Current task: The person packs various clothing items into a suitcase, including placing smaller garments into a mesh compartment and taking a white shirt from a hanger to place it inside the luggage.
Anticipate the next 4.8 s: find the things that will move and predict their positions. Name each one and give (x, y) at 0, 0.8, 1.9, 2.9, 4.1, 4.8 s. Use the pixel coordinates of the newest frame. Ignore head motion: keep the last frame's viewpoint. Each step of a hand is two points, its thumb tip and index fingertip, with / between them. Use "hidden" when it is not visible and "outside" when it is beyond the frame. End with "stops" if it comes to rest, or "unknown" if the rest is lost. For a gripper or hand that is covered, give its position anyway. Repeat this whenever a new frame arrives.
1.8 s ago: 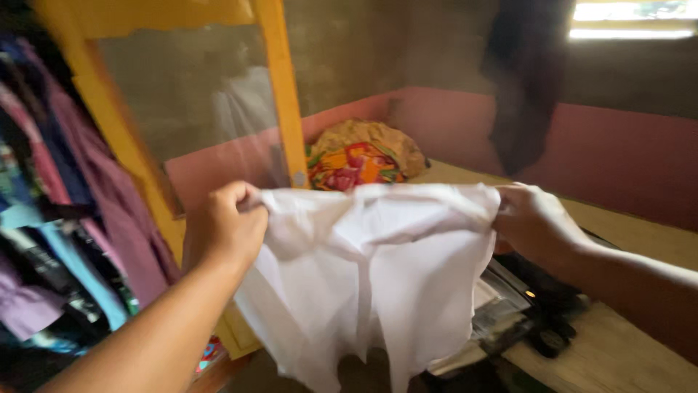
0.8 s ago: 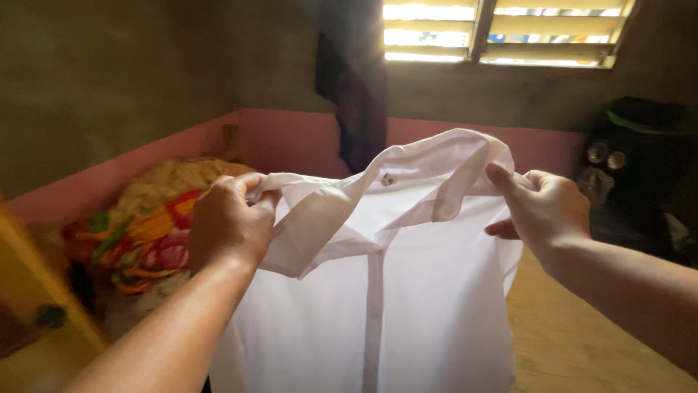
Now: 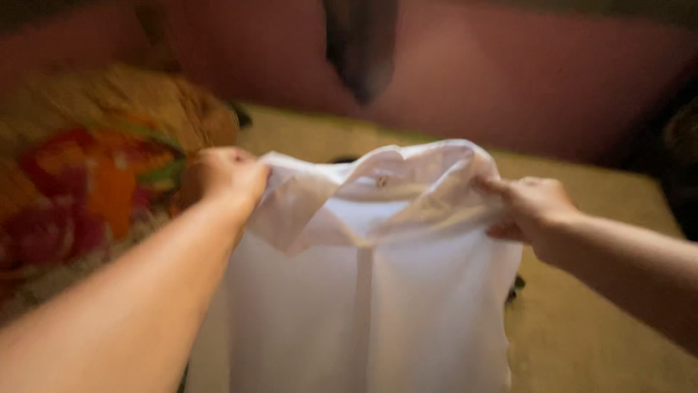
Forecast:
white long-sleeved collared shirt: (365, 322) (401, 292) (323, 293) (331, 273) (340, 312) (352, 329)
left hand: (265, 173)/(259, 174) (271, 343)/(291, 330) (144, 224)/(143, 212) (249, 299)/(261, 300) (274, 293)/(273, 283) (272, 265)/(280, 278)
right hand: (480, 177)/(486, 196) (439, 258)/(446, 260) (323, 252)/(323, 266) (355, 161)/(342, 177) (371, 217)/(356, 227) (404, 306)/(415, 284)

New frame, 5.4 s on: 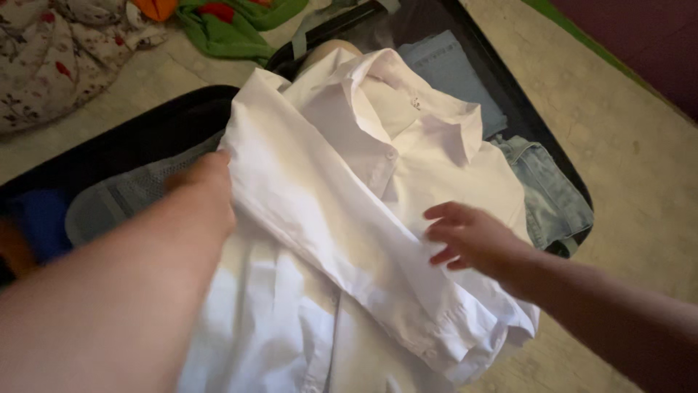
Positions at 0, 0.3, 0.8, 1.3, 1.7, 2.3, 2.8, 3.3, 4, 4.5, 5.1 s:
white long-sleeved collared shirt: (344, 267) (334, 276) (366, 278) (375, 254) (344, 241) (345, 240) (352, 234) (351, 228) (411, 249) (385, 249) (340, 223)
left hand: (212, 137)/(205, 157) (245, 182)/(172, 184) (400, 129)/(395, 111) (420, 164)/(414, 143) (468, 267)/(456, 256) (486, 250)/(467, 261) (463, 214)/(462, 215) (527, 278)/(491, 251) (582, 239)/(608, 261) (525, 240)/(512, 256) (533, 294)/(540, 307)
right hand: (426, 229)/(426, 219) (451, 192)/(436, 194) (469, 164)/(446, 171) (525, 262)/(515, 258) (536, 242)/(515, 240) (543, 244)/(512, 254) (553, 254)/(524, 252) (563, 256)/(572, 265) (661, 212)/(588, 252) (627, 304)/(589, 305) (627, 310)/(584, 344)

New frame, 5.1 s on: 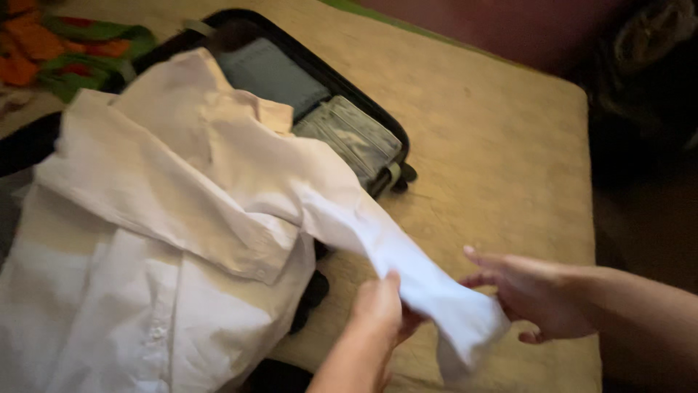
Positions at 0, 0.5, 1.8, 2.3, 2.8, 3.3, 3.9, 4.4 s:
white long-sleeved collared shirt: (185, 246) (172, 244) (158, 216) (126, 270) (209, 276) (222, 301) (181, 302) (222, 270)
left hand: (394, 265)/(417, 277) (420, 254)/(434, 266) (414, 325)/(358, 279) (408, 226)/(366, 190) (88, 320)/(96, 313) outside (233, 371)/(236, 322) outside/(208, 386)
right hand: (463, 254)/(455, 299) (488, 224)/(478, 238) (468, 297)/(459, 312) (446, 174)/(404, 191) (372, 235)/(360, 238) (385, 216)/(385, 215) (327, 192)/(331, 192) (379, 274)/(387, 282)

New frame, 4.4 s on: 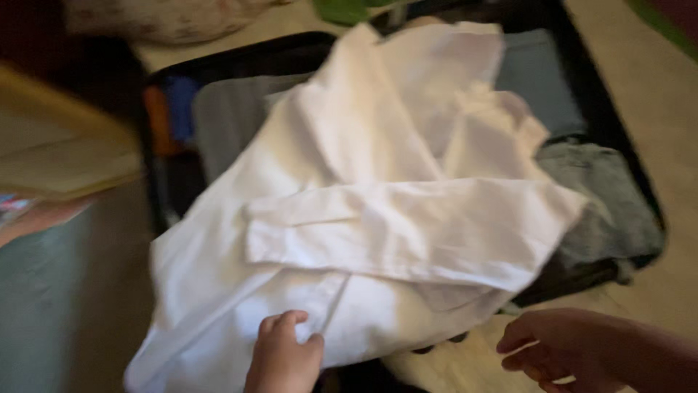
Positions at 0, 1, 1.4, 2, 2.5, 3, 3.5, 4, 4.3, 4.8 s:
white long-sleeved collared shirt: (360, 224) (360, 224) (408, 187) (400, 186) (425, 168) (391, 146) (385, 162) (371, 162) (380, 172) (393, 171)
left hand: (314, 338)/(301, 317) (221, 285)/(229, 266) (222, 267)/(223, 245) (173, 203)/(159, 201) (275, 287)/(260, 277) (386, 291)/(374, 279) (345, 303)/(346, 306) (336, 326)/(340, 324) (340, 340)/(356, 341) (392, 335)/(388, 352)
right hand: (512, 329)/(514, 341) (436, 356)/(429, 354) (432, 354)/(427, 347) (451, 357)/(447, 352) (466, 318)/(480, 301) (466, 288)/(462, 279) (454, 295)/(442, 292) (454, 305)/(444, 309) (438, 318)/(430, 326) (405, 296)/(412, 306)

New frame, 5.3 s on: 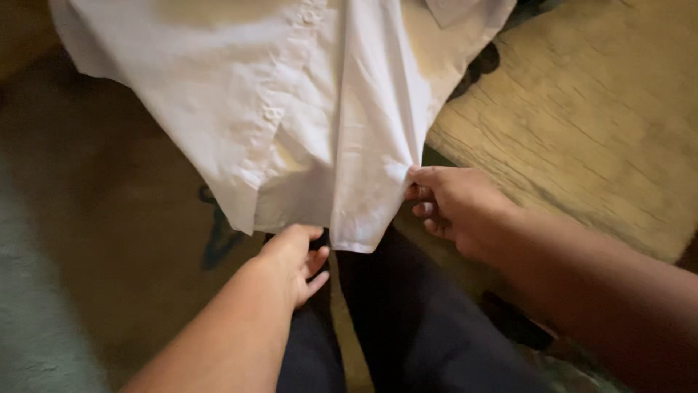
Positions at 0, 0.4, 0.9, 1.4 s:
white long-sleeved collared shirt: (311, 33) (273, 63) (261, 44) (255, 5)
left hand: (316, 236)/(314, 237) (287, 255)/(304, 268) (261, 301)/(270, 298) (159, 286)/(213, 290)
right hand: (413, 170)/(412, 188) (378, 209)/(384, 213) (363, 233)/(386, 237) (374, 209)/(364, 215)

